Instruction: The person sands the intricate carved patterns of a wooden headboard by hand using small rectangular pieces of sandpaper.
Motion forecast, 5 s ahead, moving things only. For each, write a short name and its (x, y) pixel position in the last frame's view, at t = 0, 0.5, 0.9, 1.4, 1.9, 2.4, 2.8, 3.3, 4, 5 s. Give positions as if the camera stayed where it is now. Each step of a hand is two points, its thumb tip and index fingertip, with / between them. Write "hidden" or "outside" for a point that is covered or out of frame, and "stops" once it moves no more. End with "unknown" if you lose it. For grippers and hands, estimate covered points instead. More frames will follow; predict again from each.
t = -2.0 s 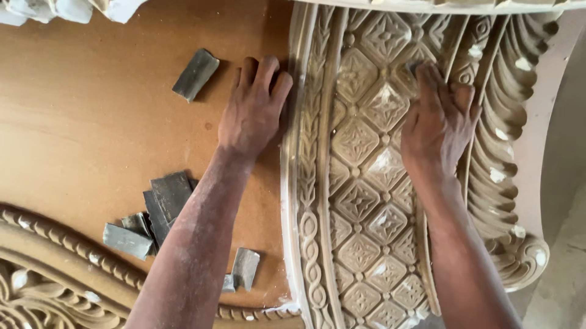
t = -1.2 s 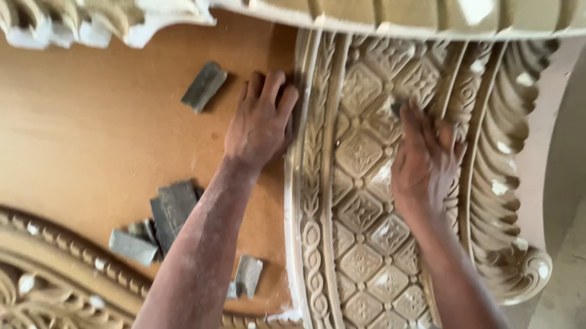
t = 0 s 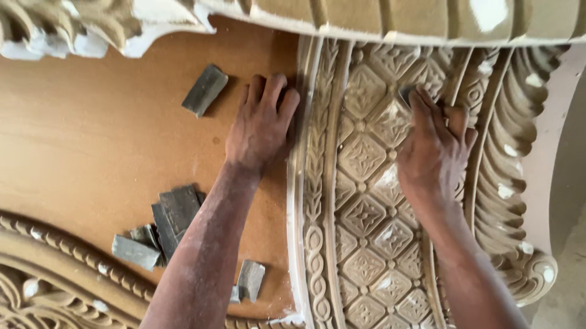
dark folded sandpaper piece: (408, 94) (401, 81) (390, 109) (401, 83) (429, 94) (420, 114) (389, 148) (379, 113) (398, 134) (393, 145)
right hand: (426, 111)/(415, 94) (419, 98)/(410, 81) (403, 126)/(400, 105) (414, 101)/(402, 86) (452, 111)/(430, 90) (432, 130)/(428, 106) (398, 165)/(396, 143) (396, 134)/(390, 113) (412, 155)/(408, 132) (417, 160)/(398, 142)

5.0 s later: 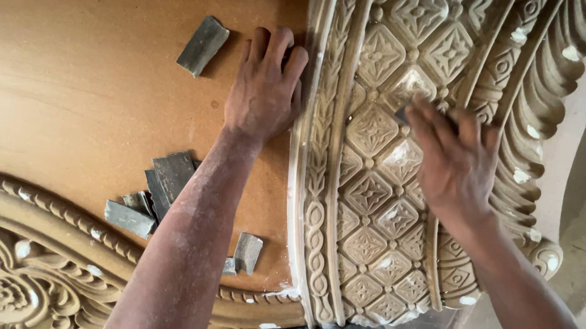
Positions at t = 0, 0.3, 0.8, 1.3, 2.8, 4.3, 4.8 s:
dark folded sandpaper piece: (405, 115) (403, 123) (383, 104) (392, 133) (407, 78) (387, 84) (353, 111)
right hand: (429, 132)/(410, 112) (425, 140)/(408, 118) (405, 124)/(393, 107) (402, 147)/(396, 124) (406, 128)/(412, 84) (395, 114)/(390, 82) (375, 128)/(354, 108)

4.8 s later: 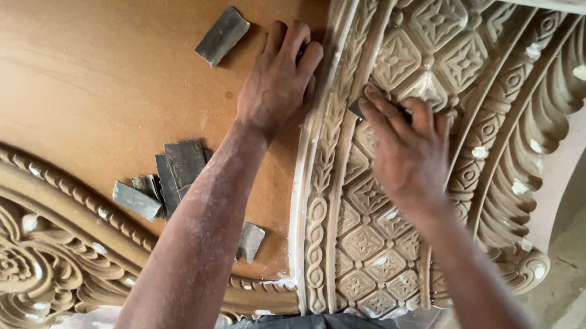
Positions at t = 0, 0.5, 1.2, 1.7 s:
dark folded sandpaper piece: (363, 108) (377, 112) (388, 148) (376, 132)
right hand: (384, 127)/(365, 104) (411, 130)/(368, 118) (401, 163)/(387, 142) (394, 150)/(378, 130)

